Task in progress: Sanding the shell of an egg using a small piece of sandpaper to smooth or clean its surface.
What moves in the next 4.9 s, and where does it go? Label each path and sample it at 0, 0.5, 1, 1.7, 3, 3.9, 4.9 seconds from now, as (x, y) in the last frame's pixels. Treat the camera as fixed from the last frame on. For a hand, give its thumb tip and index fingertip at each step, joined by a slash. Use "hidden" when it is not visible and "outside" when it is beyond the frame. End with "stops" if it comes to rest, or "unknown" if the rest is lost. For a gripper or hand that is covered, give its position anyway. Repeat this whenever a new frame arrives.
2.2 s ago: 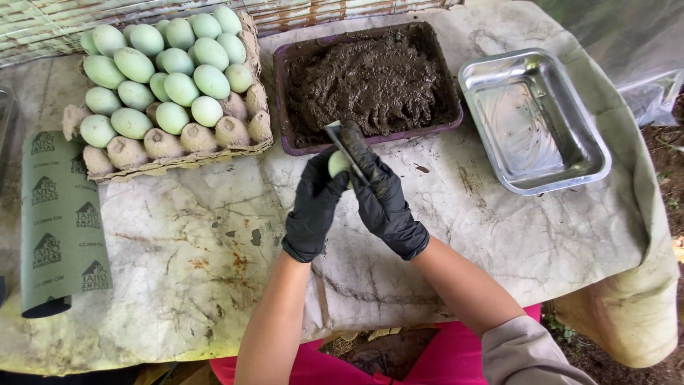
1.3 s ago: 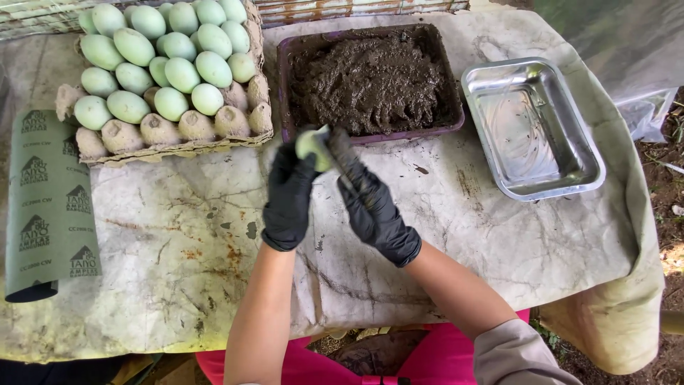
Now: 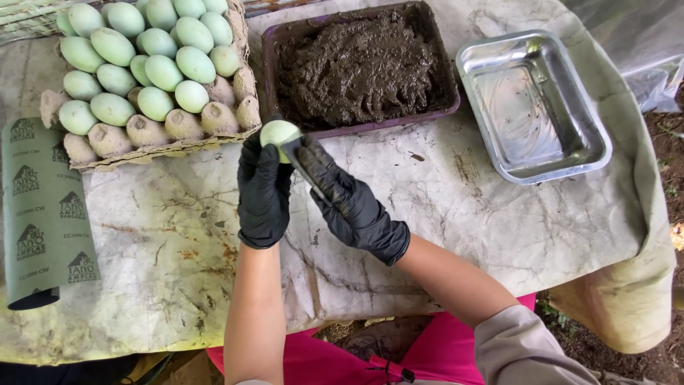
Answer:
pale green egg: (280, 139) (313, 151) (327, 154) (294, 147) (303, 148) (294, 157) (300, 166)
small piece of sandpaper: (301, 166) (325, 140) (337, 136) (340, 130) (350, 131) (350, 129) (331, 145)
left hand: (271, 148)/(263, 130) (317, 151)/(304, 131) (336, 154)/(320, 124) (266, 145)/(281, 126) (282, 151)/(290, 121) (267, 150)/(313, 138) (282, 148)/(312, 147)
right hand: (312, 199)/(307, 170) (324, 173)/(319, 143) (338, 159)/(333, 135) (370, 138)/(359, 121) (360, 134)/(366, 118) (348, 141)/(349, 122) (332, 156)/(324, 131)

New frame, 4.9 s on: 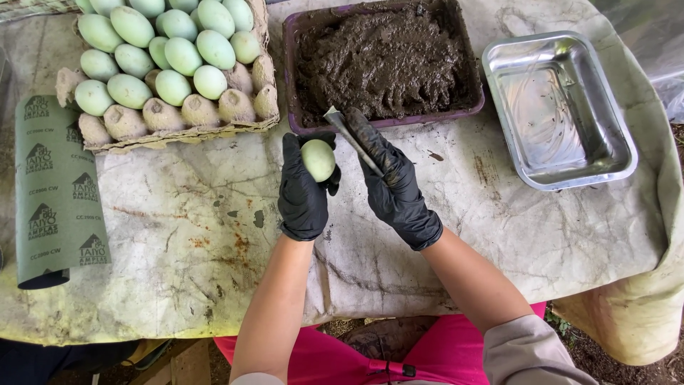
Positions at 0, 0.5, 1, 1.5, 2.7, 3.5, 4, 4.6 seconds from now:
pale green egg: (317, 159) (328, 164) (340, 169) (326, 162) hidden hidden hidden (287, 153)
small piece of sandpaper: (352, 140) (309, 165) (343, 138) (340, 140) (325, 150) (323, 148) (317, 155) (297, 178)
left hand: (301, 141)/(331, 141) (307, 151)/(322, 136) (311, 142)/(341, 139) (303, 141)/(331, 140) (324, 147)/(343, 144) (323, 150)/(336, 146) (325, 154)/(333, 149) (310, 150)/(316, 143)
right hand: (352, 151)/(345, 125) (321, 196)/(302, 162) (349, 162)/(338, 127) (369, 167)/(347, 113) (331, 183)/(327, 147) (332, 176)/(323, 144) (320, 184)/(310, 149) (315, 191)/(306, 160)

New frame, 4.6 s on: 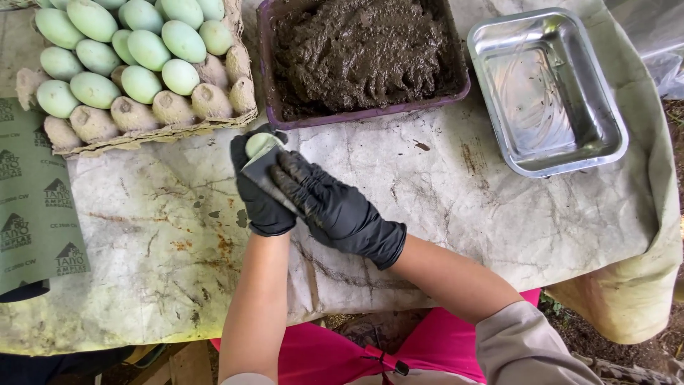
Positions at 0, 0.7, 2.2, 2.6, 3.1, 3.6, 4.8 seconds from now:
pale green egg: (264, 150) hidden (291, 163) (298, 170) (267, 150) (277, 147) (270, 146)
small piece of sandpaper: (271, 176) (285, 157) (294, 146) (284, 157) (266, 177) (268, 178) (275, 168)
left hand: (287, 145)/(295, 138) (305, 156)/(307, 145) (304, 157)/(297, 143) (311, 158)/(302, 143) (295, 158)/(286, 141) (298, 160)/(286, 142) (300, 161)/(288, 140)
right hand: (292, 189)/(280, 158) (292, 190)/(277, 153) (308, 177)/(299, 143) (300, 186)/(290, 154) (290, 196)/(284, 158) (289, 207)/(272, 178) (307, 202)/(285, 166)

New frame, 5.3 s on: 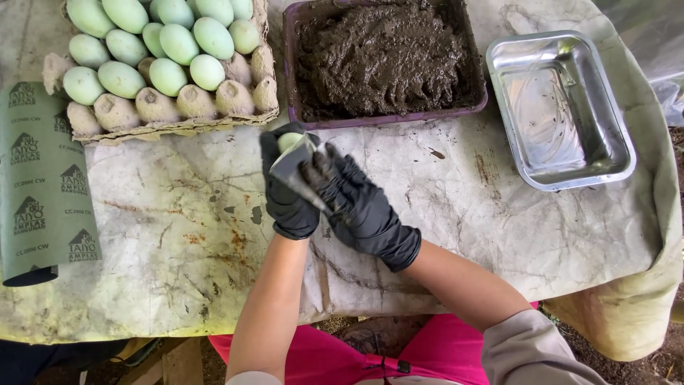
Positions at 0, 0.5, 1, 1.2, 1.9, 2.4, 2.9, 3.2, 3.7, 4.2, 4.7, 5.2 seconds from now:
pale green egg: (292, 145) (310, 156) (327, 165) (288, 144) (340, 171) (300, 138) (311, 153) (317, 152) (335, 157) (335, 158) (319, 153) (321, 147)
small piece of sandpaper: (299, 171) (313, 150) (328, 142) (301, 164) (331, 135) (359, 123) (371, 138) (371, 140) (371, 132) (353, 139) (318, 192) (324, 188)
left hand: (320, 158)/(310, 135) (328, 163)/(319, 139) (329, 159)/(322, 135) (315, 161)/(308, 137) (336, 167)/(322, 151) (274, 137)/(287, 119) (289, 155)/(279, 135) (324, 163)/(294, 143) (321, 160)/(307, 140) (320, 150)/(327, 133) (314, 140)/(323, 124) (321, 141)/(330, 125)
right hand: (315, 201)/(299, 175) (332, 188)/(334, 151) (335, 165)/(337, 138) (312, 197)/(302, 166) (351, 159)/(350, 123) (380, 112)/(388, 126) (380, 130)/(391, 121) (366, 141)/(384, 106) (352, 146)/(349, 131) (360, 155)/(353, 128) (343, 197)/(336, 177) (347, 199)/(326, 162)

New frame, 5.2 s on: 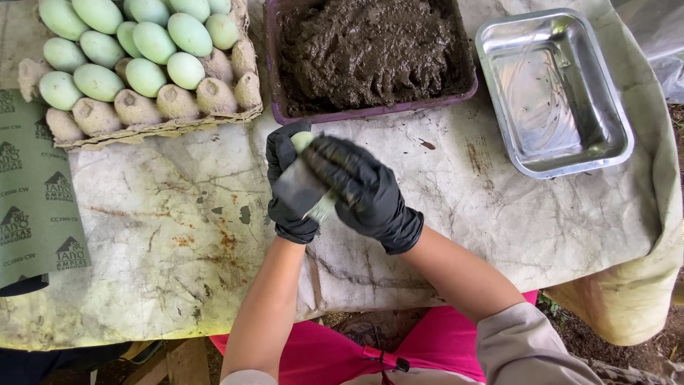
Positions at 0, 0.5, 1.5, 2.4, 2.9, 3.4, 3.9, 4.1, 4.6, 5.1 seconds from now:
pale green egg: (303, 143) (301, 150) (293, 153) (295, 150) (293, 146) (296, 147) (298, 149) (292, 152) (298, 153) (280, 154)
small piece of sandpaper: (305, 187) (298, 209) (292, 209) (306, 185) (300, 196) (298, 198) (310, 183) (296, 205) (312, 180) (294, 198)
left hand: (302, 137)/(312, 120) (294, 139)/(305, 121) (289, 134)/(303, 116) (288, 145)/(305, 124) (287, 143)/(304, 122) (288, 146)/(307, 126) (288, 146)/(307, 126) (279, 147)/(301, 126) (277, 150)/(299, 129) (264, 150)/(284, 121)
right hand: (328, 197)/(305, 160) (314, 225)/(296, 192) (306, 227)/(297, 194) (315, 186)/(316, 152) (324, 216)/(311, 182) (326, 211)/(313, 180) (335, 206)/(318, 167) (321, 222)/(310, 187) (322, 222)/(308, 182) (331, 202)/(304, 180)

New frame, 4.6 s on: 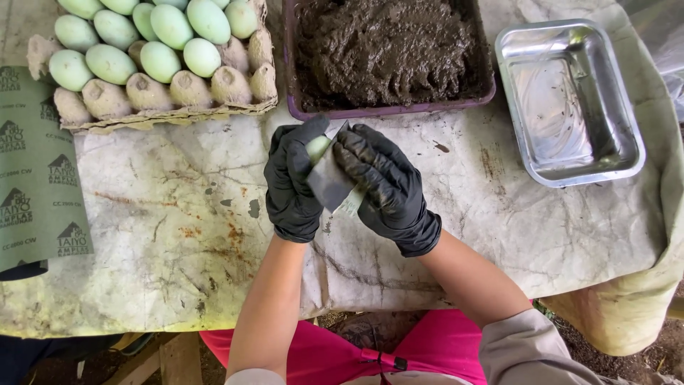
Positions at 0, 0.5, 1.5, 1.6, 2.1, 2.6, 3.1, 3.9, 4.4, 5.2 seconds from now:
pale green egg: (317, 149) (301, 149) (308, 151) (309, 153) (314, 151) (316, 152) stops
small piece of sandpaper: (332, 176) (313, 195) (319, 190) (309, 210) (334, 175) (322, 204) (338, 178) (340, 176) (335, 194) (342, 183)
left hand: (298, 145)/(319, 124) (288, 143)/(306, 115) (297, 150)/(308, 118) (298, 146)/(307, 115) (306, 149)/(313, 115) (312, 145)/(315, 110) (318, 153)/(318, 116) (314, 152)/(320, 113) (307, 154)/(319, 118) (300, 144)/(321, 111)
right hand: (341, 220)/(328, 179) (351, 200)/(324, 176) (350, 213)/(331, 177) (339, 235)/(321, 197) (367, 191)/(341, 151) (356, 242)/(324, 190) (372, 213)/(342, 162) (377, 203)/(346, 151) (374, 219)/(336, 168) (377, 211)/(345, 157)

